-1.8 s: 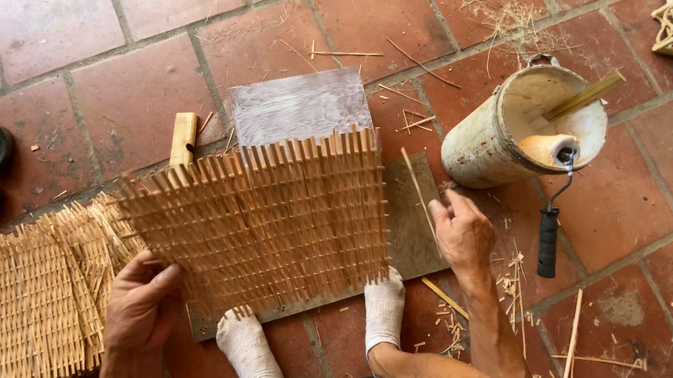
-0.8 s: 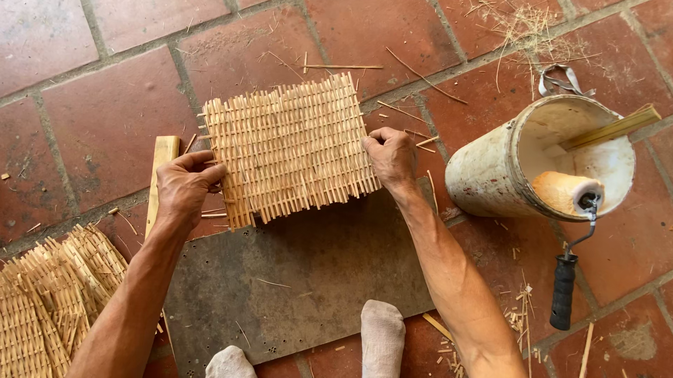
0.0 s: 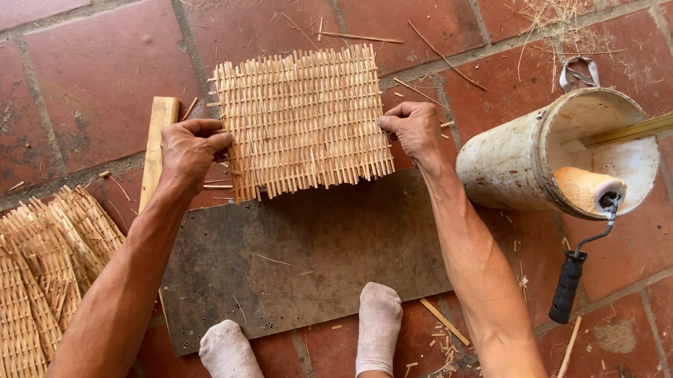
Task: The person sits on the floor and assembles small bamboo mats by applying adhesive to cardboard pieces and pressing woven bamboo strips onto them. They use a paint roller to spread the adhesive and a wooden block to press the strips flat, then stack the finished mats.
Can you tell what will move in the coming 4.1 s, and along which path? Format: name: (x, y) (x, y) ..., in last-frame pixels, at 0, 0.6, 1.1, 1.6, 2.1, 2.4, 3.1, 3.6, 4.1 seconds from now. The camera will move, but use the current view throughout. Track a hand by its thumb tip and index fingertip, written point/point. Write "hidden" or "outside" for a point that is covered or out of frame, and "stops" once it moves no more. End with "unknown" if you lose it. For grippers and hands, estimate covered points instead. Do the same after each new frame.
small woven bamboo mat: (303, 122) (303, 122) (316, 119) (319, 115) (319, 116) (316, 118) (331, 185) (333, 190) (336, 192)
left hand: (230, 135)/(224, 125) (227, 133)/(224, 124) (238, 131)/(237, 124) (241, 128)/(241, 123) (242, 130)/(242, 124) (239, 133)/(240, 127) (252, 203)/(252, 196) (255, 213)/(254, 204) (259, 214)/(258, 207)
right hand: (380, 119)/(382, 119) (381, 121)/(384, 122) (392, 117)/(394, 117) (395, 115)/(397, 116) (395, 117)/(396, 117) (396, 120)/(396, 118) (404, 189)/(408, 182) (402, 200)/(409, 193) (403, 202)/(410, 194)

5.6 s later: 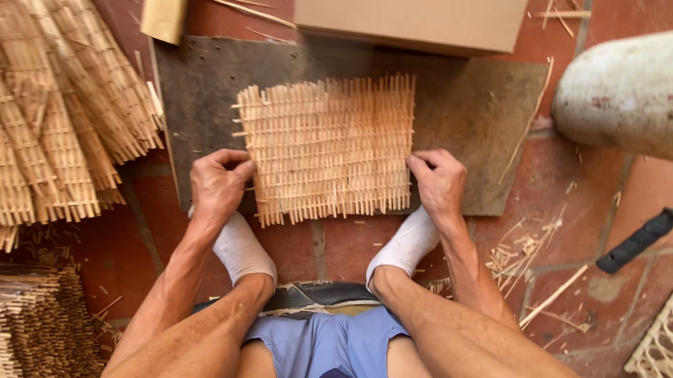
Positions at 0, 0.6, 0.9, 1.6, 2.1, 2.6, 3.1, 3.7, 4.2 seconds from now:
small woven bamboo mat: (329, 150) (325, 143) (330, 143) (347, 138) (349, 132) (348, 140) (335, 141) stops
left hand: (251, 162)/(248, 154) (245, 158)/(243, 152) (247, 158)/(244, 149) (262, 149)/(265, 149) (263, 138)/(282, 133) (301, 164)/(281, 139) (300, 166)/(274, 136) (304, 164)/(284, 136) (305, 163)/(284, 135)
right hand: (412, 159)/(416, 154) (409, 154)/(408, 153) (412, 154)/(414, 149) (422, 150)/(428, 144) (428, 143)/(442, 140) (428, 146)/(446, 141) (319, 109)/(322, 103) (296, 95)/(307, 99) (299, 85)/(306, 89)

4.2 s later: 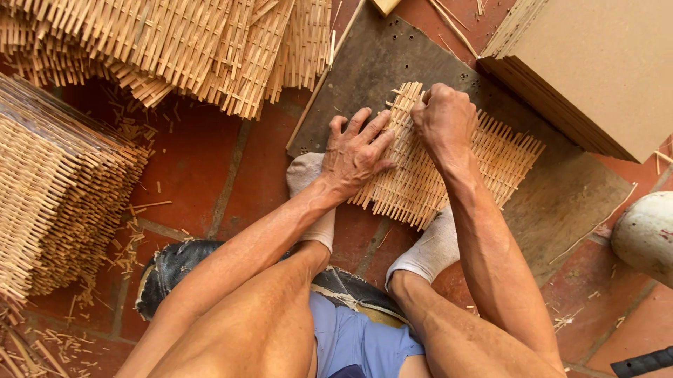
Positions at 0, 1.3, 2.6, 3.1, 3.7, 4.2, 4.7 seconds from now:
small woven bamboo mat: (433, 163) (453, 156) (430, 158) (427, 161) (464, 149) outside (39, 157)
left hand: (393, 166)/(392, 133) (396, 159)/(393, 130) (372, 140)/(368, 113) (370, 141)/(363, 108) (344, 156)/(338, 135) outside (8, 222)/(3, 222)
right hand: (424, 100)/(428, 106) (388, 183)/(397, 162) (483, 191)/(498, 190) (483, 190)/(488, 185) (585, 160)/(591, 156) outside (58, 87)/(66, 73)

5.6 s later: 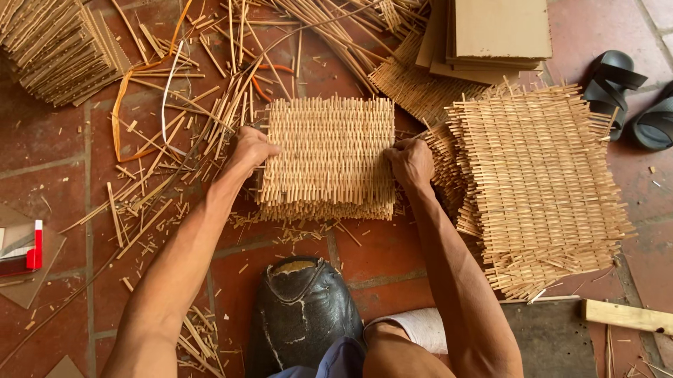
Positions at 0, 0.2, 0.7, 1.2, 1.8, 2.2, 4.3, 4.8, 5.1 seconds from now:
small woven bamboo mat: (329, 151) (329, 152) (331, 150) (407, 225) stops
woven bamboo mat with protruding strips: (538, 173) (538, 173) (538, 173) (538, 173) (538, 173) (538, 173) (518, 168) (667, 172) (588, 311)
left hand: (282, 150)/(266, 138) (275, 149)/(266, 123) (343, 161)/(310, 127) (349, 166)/(312, 133) (426, 252)/(420, 244) (449, 359)/(444, 349) (487, 79)/(483, 73) (593, 112)/(578, 100) unknown
right hand: (390, 149)/(393, 147) (393, 151)/(399, 132) (400, 157)/(383, 140) (442, 160)/(438, 140) outside outside unknown

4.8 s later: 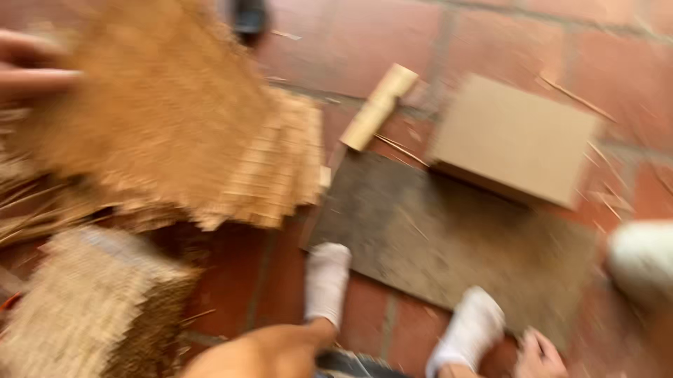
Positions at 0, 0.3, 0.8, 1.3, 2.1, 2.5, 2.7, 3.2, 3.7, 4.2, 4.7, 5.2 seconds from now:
woven bamboo mat with protruding strips: (137, 94) (294, 177) (429, 248) (426, 241) stops
wooden block: (379, 107) (379, 107) (379, 107) (379, 107) (366, 113) (422, 262) stops
slim yellow knife: hidden (511, 361) outside (551, 357) (530, 361) (539, 358) (533, 350) (538, 342) (564, 351) (535, 245) (528, 244) (501, 232)
right hand: (527, 324)/(531, 321) outside outside (552, 351)/(549, 347) (525, 352)/(528, 346) (540, 346)/(535, 340) (534, 343)/(530, 335) (538, 332)/(531, 328) (561, 337)/(561, 325) (523, 230)/(519, 230) (518, 231)/(512, 231) (490, 221)/(486, 219)

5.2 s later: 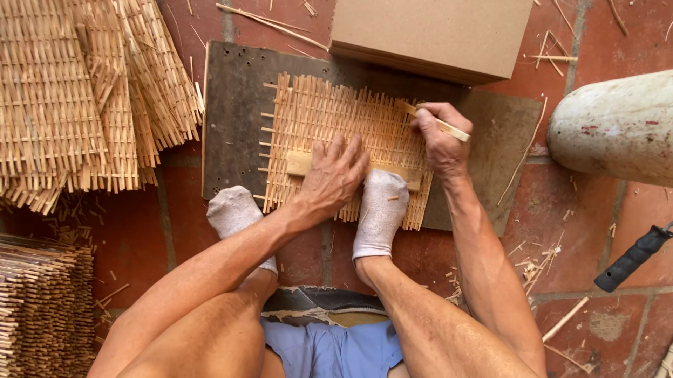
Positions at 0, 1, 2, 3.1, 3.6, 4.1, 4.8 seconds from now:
slim yellow knife: (436, 122) (437, 114) (360, 97) (349, 91) (434, 119) (434, 129) (485, 230)
left hand: (349, 177)/(365, 149) (350, 184)/(372, 151) (358, 186)/(366, 148) (347, 174)/(364, 145) (359, 198)/(359, 147) (340, 166)/(356, 145) (349, 178)/(355, 161)
right hand: (422, 112)/(418, 110) (417, 103)/(410, 104) (345, 89)/(339, 90) (336, 81)/(331, 79) (425, 103)/(418, 102) (416, 120)/(411, 122) (471, 225)/(470, 224)

